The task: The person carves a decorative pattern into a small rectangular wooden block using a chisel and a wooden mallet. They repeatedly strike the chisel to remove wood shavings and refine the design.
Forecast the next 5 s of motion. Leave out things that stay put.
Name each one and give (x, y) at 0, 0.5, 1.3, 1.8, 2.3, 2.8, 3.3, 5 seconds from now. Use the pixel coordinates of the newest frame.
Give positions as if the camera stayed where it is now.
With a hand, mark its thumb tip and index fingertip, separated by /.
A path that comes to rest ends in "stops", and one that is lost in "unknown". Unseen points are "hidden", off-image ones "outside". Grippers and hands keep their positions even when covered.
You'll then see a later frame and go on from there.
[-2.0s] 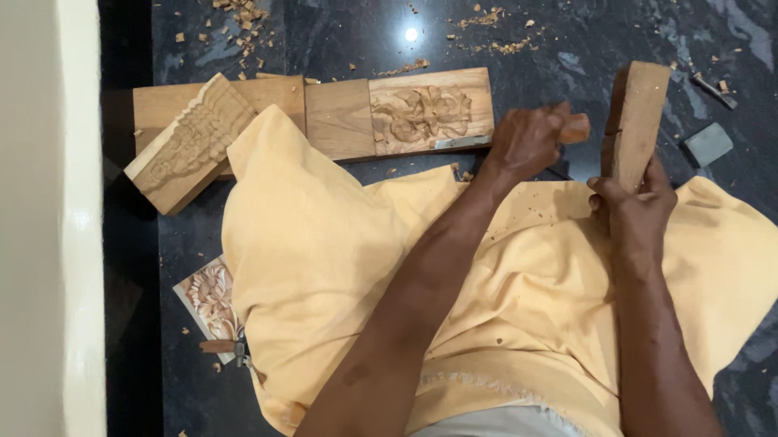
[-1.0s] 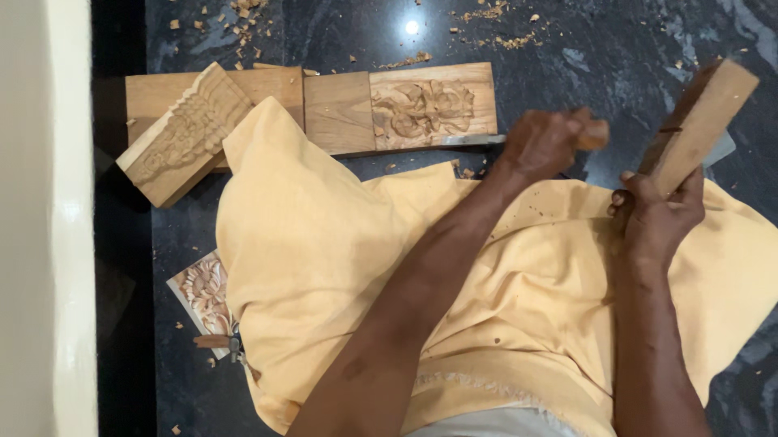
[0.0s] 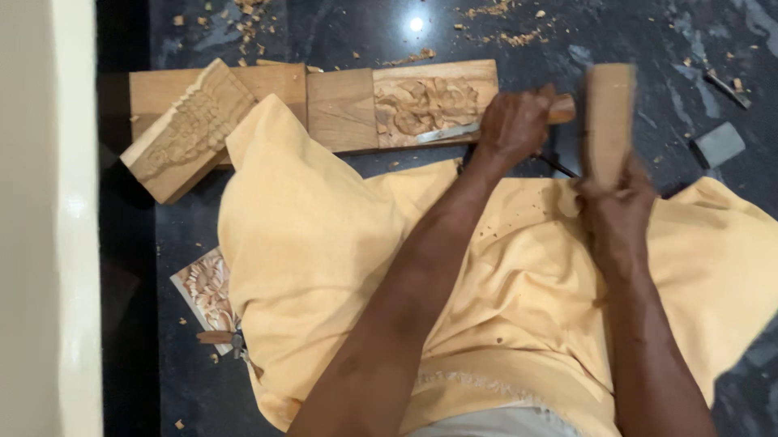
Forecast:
wooden-handled chisel: (498, 123) (519, 127) (541, 142) (534, 136) (532, 134) (532, 132) (520, 56) (442, 66)
wooden block mallet: (609, 138) (672, 124) (723, 131) (667, 144) (643, 152) (631, 160) (657, 150) (507, 3)
left hand: (545, 112)/(555, 99) (559, 115)/(569, 106) (592, 153)/(597, 134) (578, 142)/(591, 128) (573, 138)/(586, 125) (572, 138)/(588, 124) (576, 48)/(563, 10) (484, 31)/(468, 37)
right hand: (591, 178)/(621, 140) (610, 178)/(652, 133) (662, 168)/(690, 157) (617, 193)/(661, 158) (610, 198)/(645, 160) (601, 193)/(629, 165) (607, 186)/(631, 163) (572, 33)/outside

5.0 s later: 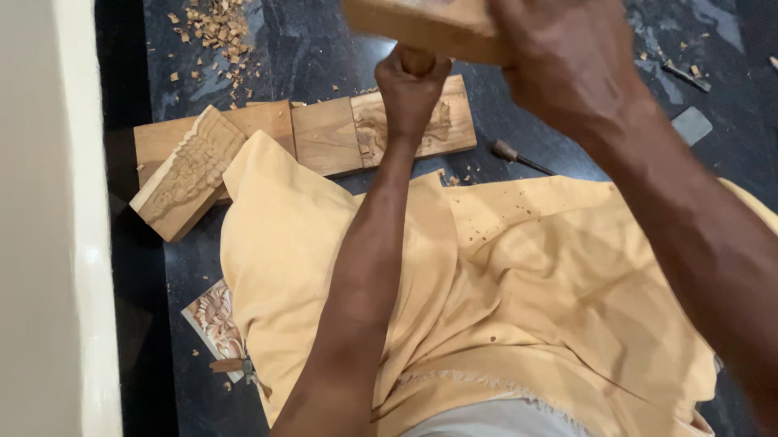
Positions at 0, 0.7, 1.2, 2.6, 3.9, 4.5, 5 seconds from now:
wooden-handled chisel: (415, 87) (400, 83) (405, 93) (505, 120) (507, 105) (507, 126) (506, 129)
wooden block mallet: (456, 27) (706, 47) hidden (671, 132) (667, 102) (668, 108) (611, 127)
left hand: (449, 52)/(435, 59) (422, 30)/(420, 37) (431, 53)/(432, 57) (562, 119)/(549, 96) (555, 99)/(557, 65) (550, 121)/(552, 97) (545, 125)/(557, 91)
right hand: (518, 45)/(509, 12) (638, 68)/(640, 73) unknown

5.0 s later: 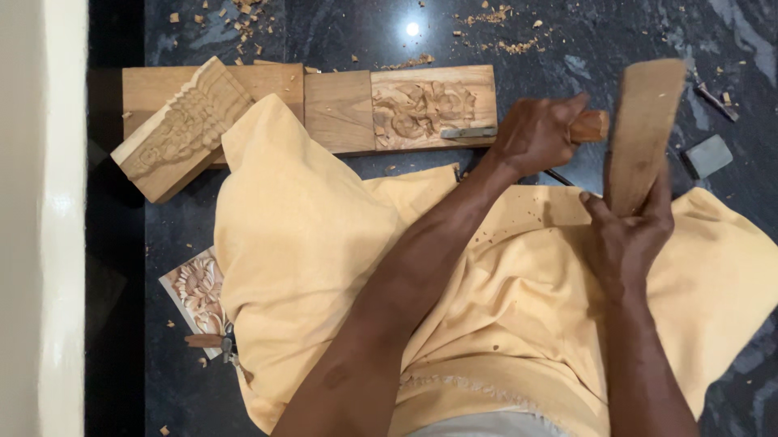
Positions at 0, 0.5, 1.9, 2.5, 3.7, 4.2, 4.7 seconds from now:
wooden-handled chisel: (525, 130) (516, 142) (448, 174) (440, 172) (371, 9) (351, 60) (365, 40)
wooden block mallet: (641, 146) (625, 171) (515, 249) (519, 264) (588, 118) (588, 130) (588, 130)
partly carved rectangular wooden block: (400, 110) (400, 110) (400, 110) (400, 110) (400, 110) (402, 86) (406, 126)
left hand: (566, 132)/(585, 99) (560, 155)/(567, 134) (461, 216)/(466, 208) (428, 214)/(440, 204) (403, 39)/(412, 21) (382, 93)/(388, 69) (398, 56)/(405, 32)
right hand: (598, 188)/(662, 154) (579, 209)/(641, 179) (533, 279)/(549, 249) (530, 269)/(532, 233) (573, 145)/(606, 135) (471, 76)/(486, 52) (444, 186)/(432, 160)

